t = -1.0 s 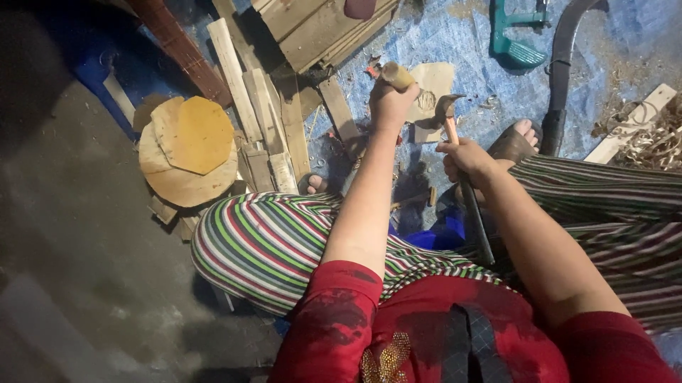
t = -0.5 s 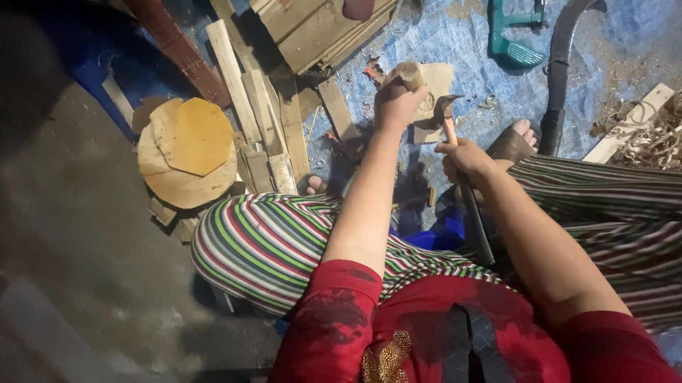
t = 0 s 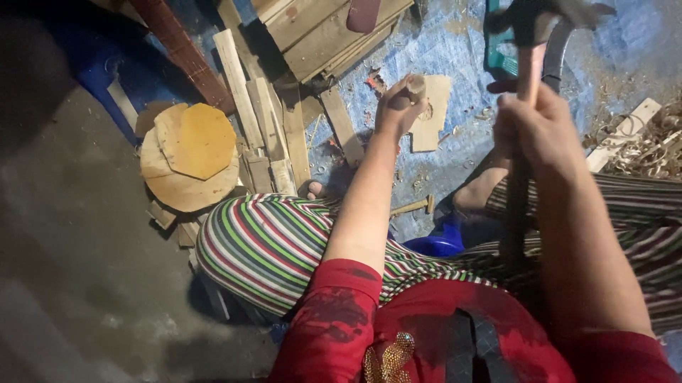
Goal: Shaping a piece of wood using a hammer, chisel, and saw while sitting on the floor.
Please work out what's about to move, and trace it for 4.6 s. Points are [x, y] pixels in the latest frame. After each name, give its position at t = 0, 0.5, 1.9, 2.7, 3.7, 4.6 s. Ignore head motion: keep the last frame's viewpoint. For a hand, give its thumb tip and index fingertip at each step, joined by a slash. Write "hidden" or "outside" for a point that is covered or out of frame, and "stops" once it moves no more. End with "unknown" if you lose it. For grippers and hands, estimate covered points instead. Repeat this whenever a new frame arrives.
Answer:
claw hammer: [526, 112] [544, 85] [482, 143] [450, 171] [549, 92] [469, 123]
wooden-handled chisel: [412, 91] [415, 89] [405, 82] [385, 63] [427, 80] [429, 75]
left hand: [424, 105]/[416, 78] [427, 101]/[418, 78] [415, 96]/[411, 89] [399, 72]/[396, 66] [431, 99]/[423, 72] [438, 95]/[432, 72]
right hand: [500, 104]/[504, 104] [533, 77]/[483, 89] [471, 119]/[460, 133] [439, 147]/[433, 166] [554, 97]/[500, 93] [451, 102]/[450, 105]

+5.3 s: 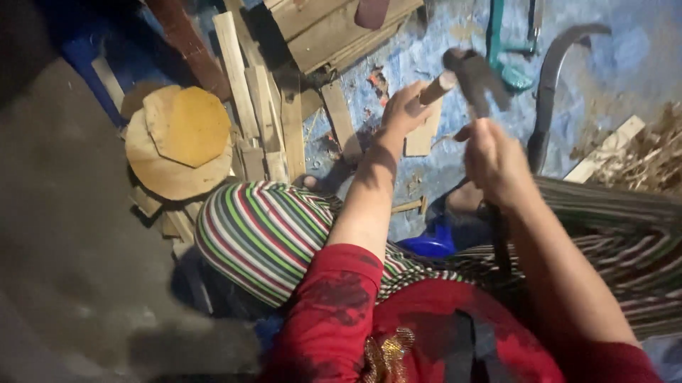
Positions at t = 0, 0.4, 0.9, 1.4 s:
claw hammer: [486, 144] [531, 160] [456, 206] [434, 198]
wooden-handled chisel: [434, 91] [449, 102] [394, 76] [407, 83]
left hand: [429, 117]/[431, 95] [449, 115]/[455, 90] [404, 85]/[408, 70] [418, 93]/[420, 76]
right hand: [482, 132]/[462, 149] [536, 136]/[505, 149] [429, 179]/[426, 183] [417, 188]/[419, 195]

